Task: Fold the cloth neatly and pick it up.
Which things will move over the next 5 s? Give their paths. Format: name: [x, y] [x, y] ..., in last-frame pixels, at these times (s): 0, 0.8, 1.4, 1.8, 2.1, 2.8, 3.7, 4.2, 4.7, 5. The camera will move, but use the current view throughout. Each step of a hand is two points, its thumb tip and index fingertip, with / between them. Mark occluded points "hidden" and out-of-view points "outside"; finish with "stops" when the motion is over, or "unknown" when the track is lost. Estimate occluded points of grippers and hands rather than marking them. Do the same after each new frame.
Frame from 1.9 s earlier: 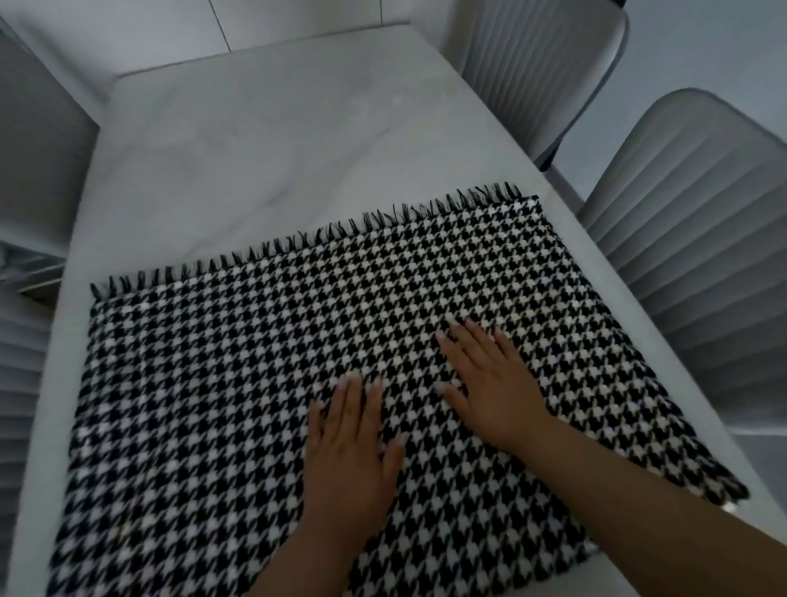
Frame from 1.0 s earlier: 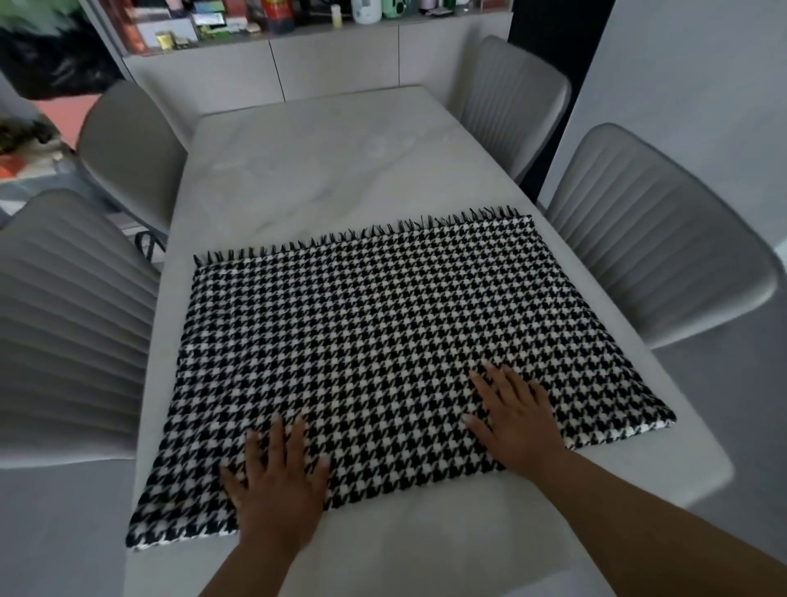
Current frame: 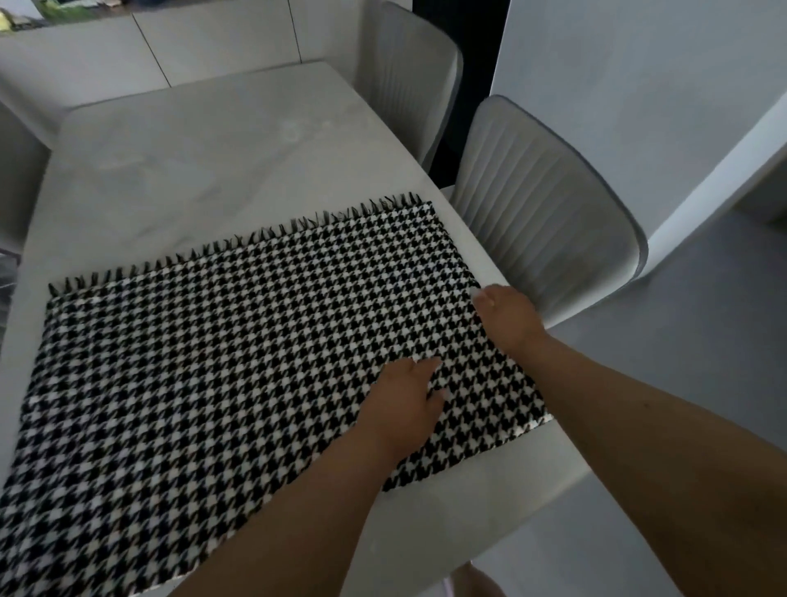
black-and-white houndstooth cloth: [264, 363] [275, 368] [255, 370] [237, 376] [199, 399] [185, 406] [186, 391] [186, 391] [186, 391] [174, 403]
left hand: [444, 383]/[434, 350] [495, 327]/[471, 346] [365, 338]/[360, 306] [196, 396]/[152, 348] [43, 473]/[28, 437] [1, 543]/[3, 527] [103, 357]/[89, 326] [64, 439]/[56, 399] [55, 485]/[36, 459] [54, 524]/[61, 489]
right hand: [476, 292]/[478, 313] [429, 243]/[445, 251] [341, 215]/[355, 215] [198, 223]/[235, 204] [58, 267]/[94, 234] [36, 355]/[48, 318] [136, 343]/[173, 300] [175, 389]/[201, 342] [228, 403]/[250, 371] [234, 436]/[237, 427]

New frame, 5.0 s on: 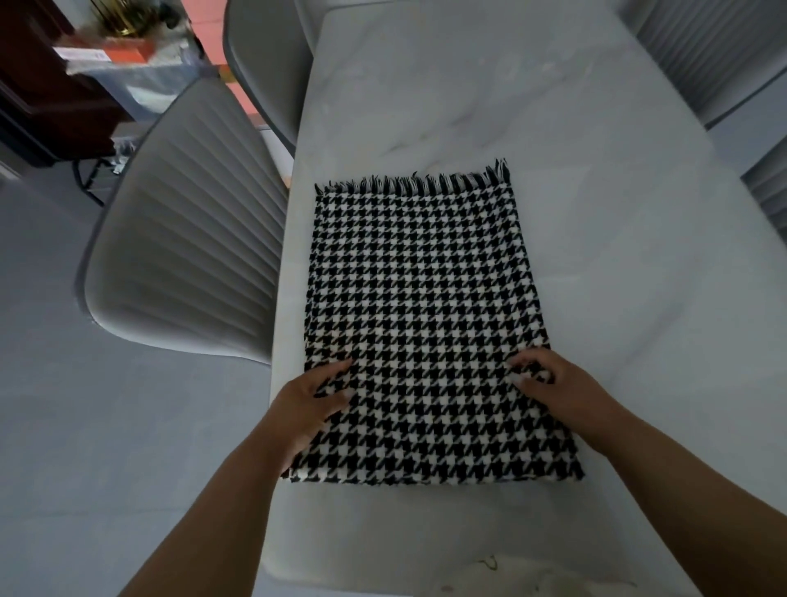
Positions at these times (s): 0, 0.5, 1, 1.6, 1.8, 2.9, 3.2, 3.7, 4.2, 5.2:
black-and-white houndstooth cloth: [421, 318] [425, 301] [421, 274] [422, 265] [423, 256] [414, 218] [414, 223] [418, 211] [418, 211] [419, 229]
left hand: [357, 388]/[357, 360] [339, 314]/[354, 321] [296, 239]/[355, 276] [358, 283]/[356, 271] [316, 227]/[317, 234] [325, 169]/[315, 170] [326, 186]/[312, 197] [366, 176]/[348, 154] [403, 185]/[391, 167] [352, 212]/[335, 247]
right hand: [508, 371]/[505, 364] [544, 299]/[535, 304] [561, 216]/[521, 253] [519, 255]/[520, 254] [526, 200]/[529, 222] [494, 154]/[507, 172] [497, 166]/[507, 183] [510, 191]/[524, 199] [493, 175]/[515, 165] [495, 204]/[533, 199]

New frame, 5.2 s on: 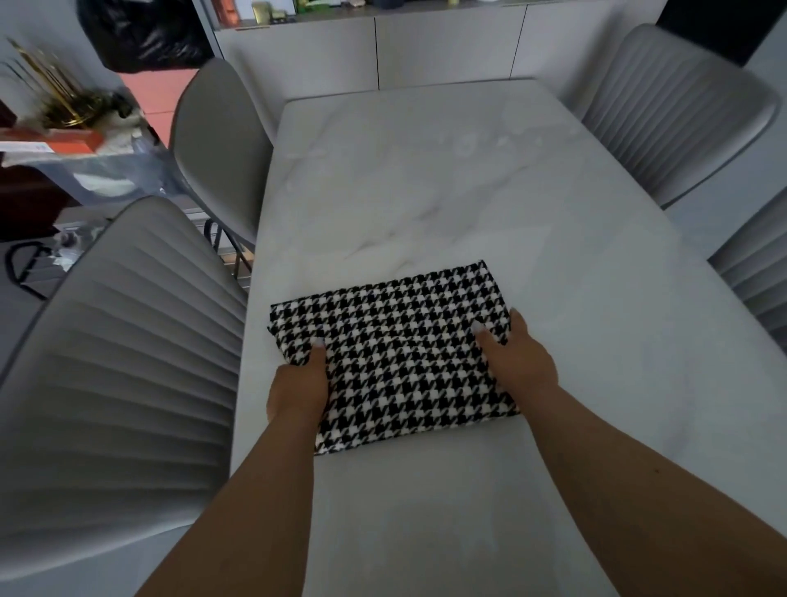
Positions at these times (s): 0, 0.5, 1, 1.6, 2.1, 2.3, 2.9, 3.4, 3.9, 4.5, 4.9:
black-and-white houndstooth cloth: [396, 354] [453, 390] [730, 466] outside hidden hidden outside outside outside outside outside
left hand: [318, 339]/[301, 371] [364, 341]/[368, 372] [590, 349]/[547, 369] outside outside outside outside outside outside outside outside
right hand: [478, 322]/[515, 307] [560, 349]/[567, 326] outside unknown

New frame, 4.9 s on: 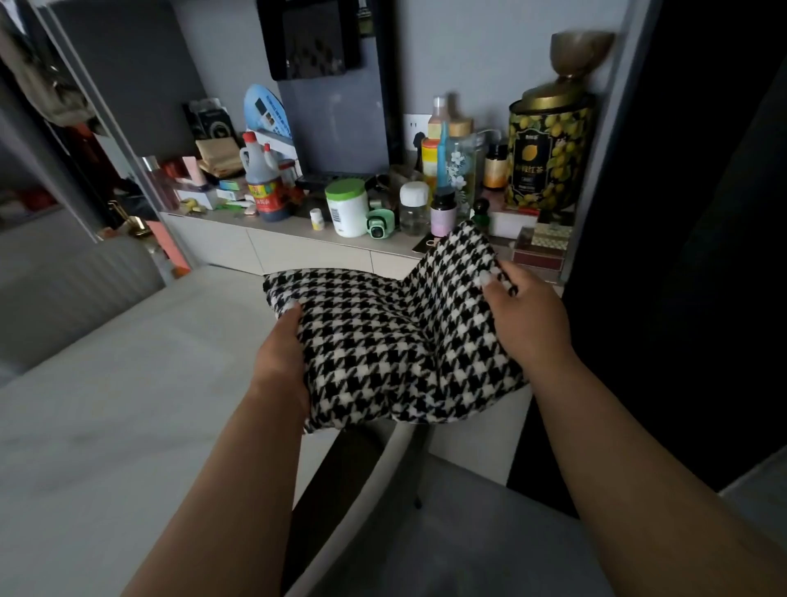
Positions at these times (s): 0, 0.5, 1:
black-and-white houndstooth cloth: [403, 337] [349, 309] [334, 310]
left hand: [306, 299]/[326, 318] [286, 271]/[290, 289] [286, 276]/[280, 285]
right hand: [487, 266]/[499, 249] [403, 272]/[389, 273] [373, 307]/[364, 305]

